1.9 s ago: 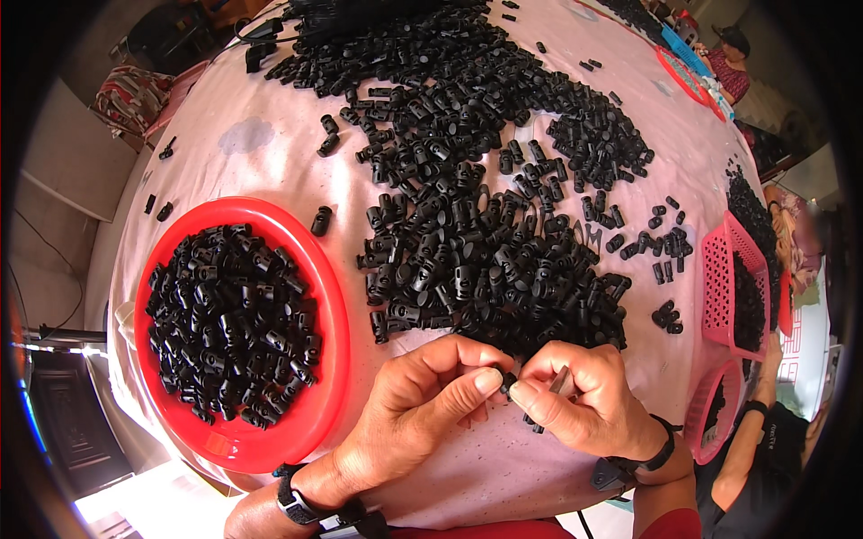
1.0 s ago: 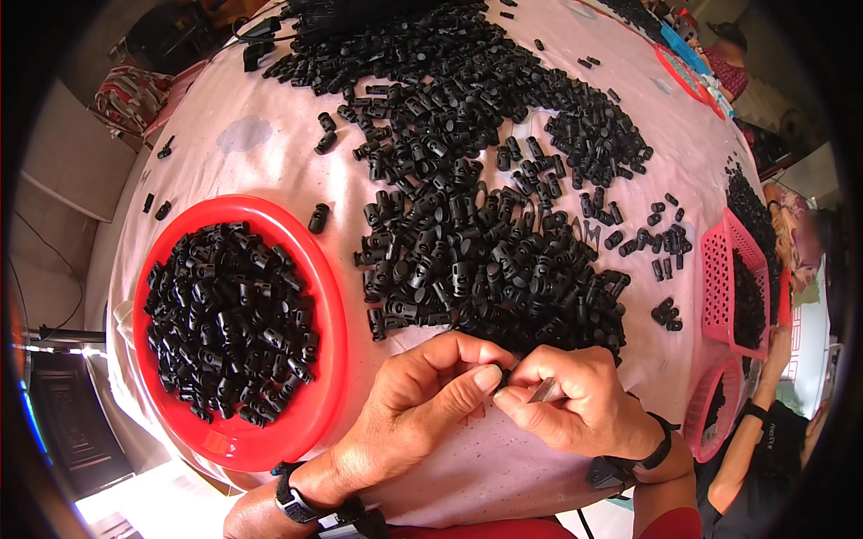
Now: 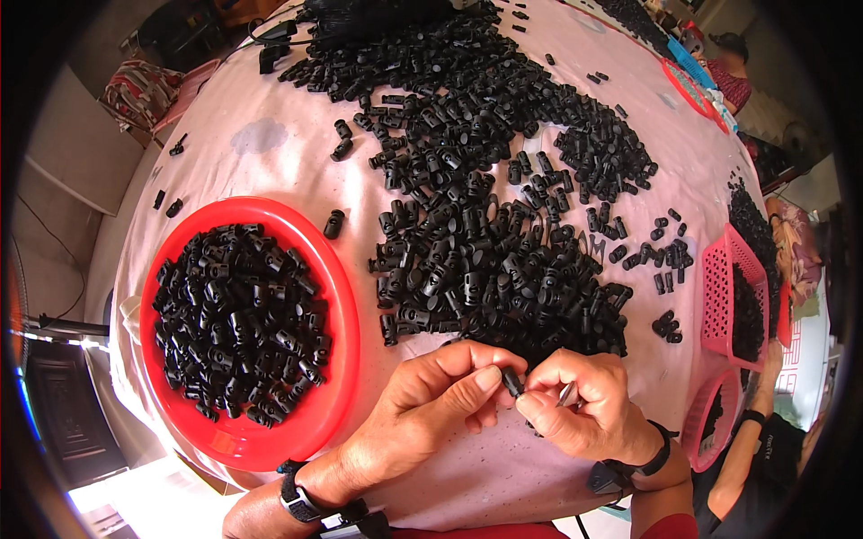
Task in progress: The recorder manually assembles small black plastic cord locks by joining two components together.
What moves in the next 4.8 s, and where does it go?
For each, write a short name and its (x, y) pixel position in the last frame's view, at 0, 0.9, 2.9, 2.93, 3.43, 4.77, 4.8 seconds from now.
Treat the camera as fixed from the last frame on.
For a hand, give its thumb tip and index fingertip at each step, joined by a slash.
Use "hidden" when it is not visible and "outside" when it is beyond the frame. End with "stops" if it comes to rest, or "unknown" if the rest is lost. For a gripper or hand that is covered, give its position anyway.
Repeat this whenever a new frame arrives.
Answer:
small metal blade: (566, 393) (543, 395) (555, 387) (556, 390) (563, 391) stops
black plastic cord lock: (512, 381) (516, 398) hidden hidden hidden hidden hidden
left hand: (499, 376)/(518, 366) (506, 393)/(525, 379) (227, 317)/(200, 279) (250, 328)/(226, 289) (486, 388)/(489, 367) (503, 367)/(521, 374) (504, 366)/(521, 375)
right hand: (518, 407)/(534, 397) (499, 434)/(539, 395) (513, 413)/(559, 395) (512, 415)/(559, 397) (524, 427)/(562, 395) (513, 416)/(522, 356) (513, 416)/(522, 358)

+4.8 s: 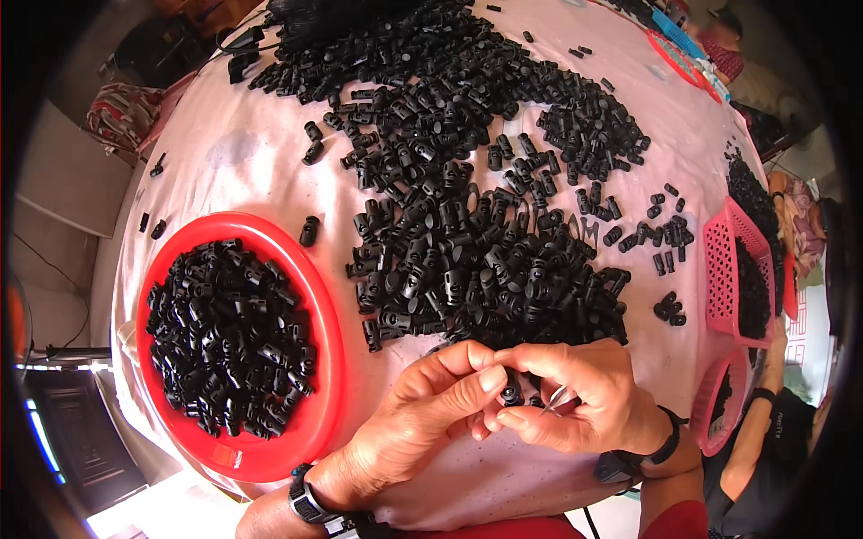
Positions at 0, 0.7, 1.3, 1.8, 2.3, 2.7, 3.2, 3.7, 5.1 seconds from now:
small metal blade: (560, 396) (574, 376) (579, 379) (545, 386) (534, 385) stops
left hand: (490, 368)/(511, 375) (502, 378)/(515, 369) (494, 389)/(511, 376) (496, 383)/(520, 368) (494, 382)/(516, 370) (491, 377)/(513, 367) stops
right hand: (505, 418)/(510, 357) (527, 389)/(529, 373) (523, 400)/(535, 359) (500, 418)/(533, 380) (494, 419)/(538, 378) (493, 420)/(541, 380) (492, 418)/(540, 378) (489, 420)/(537, 375) (489, 419)/(543, 380)

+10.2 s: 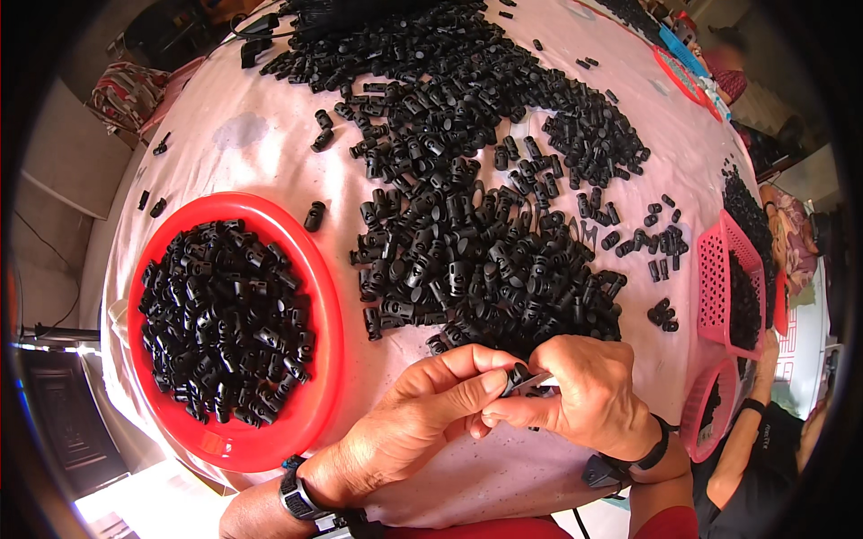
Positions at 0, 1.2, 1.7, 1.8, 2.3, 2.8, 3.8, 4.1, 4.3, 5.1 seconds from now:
small metal blade: (530, 383) (536, 386) (562, 390) (564, 392) (539, 386) (532, 383) stops
left hand: (499, 374)/(520, 367) (503, 367)/(521, 365) (485, 365)/(510, 351) (497, 370)/(516, 353) (497, 371)/(521, 367) stops
right hand: (488, 409)/(553, 381) (490, 408)/(546, 377) (513, 388)/(532, 364) (511, 391)/(536, 371) (489, 425)/(534, 381) (486, 425)/(540, 384) (487, 424)/(550, 387) stops

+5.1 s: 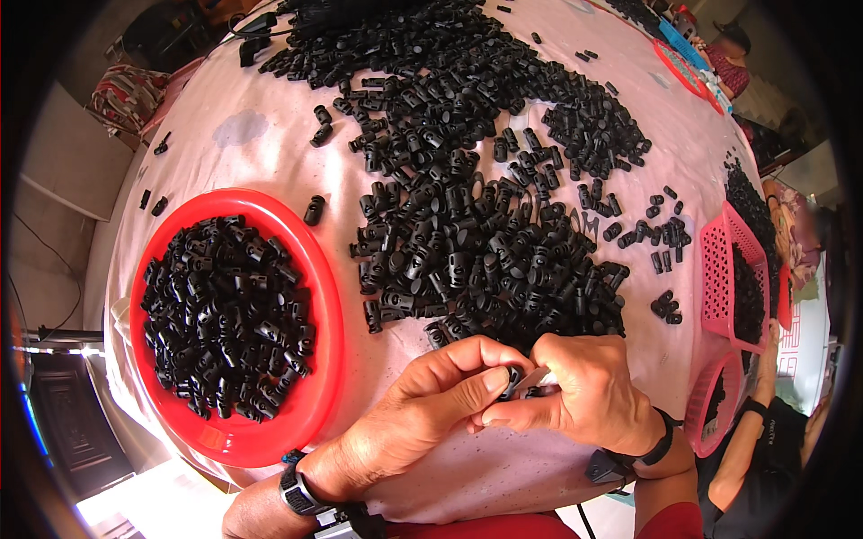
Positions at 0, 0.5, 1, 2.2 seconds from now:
small metal blade: (533, 379) (534, 379) (532, 379) (563, 367)
right hand: (487, 421)/(555, 384) (490, 418)/(554, 382) (488, 418)/(551, 384) (513, 380)/(545, 367)

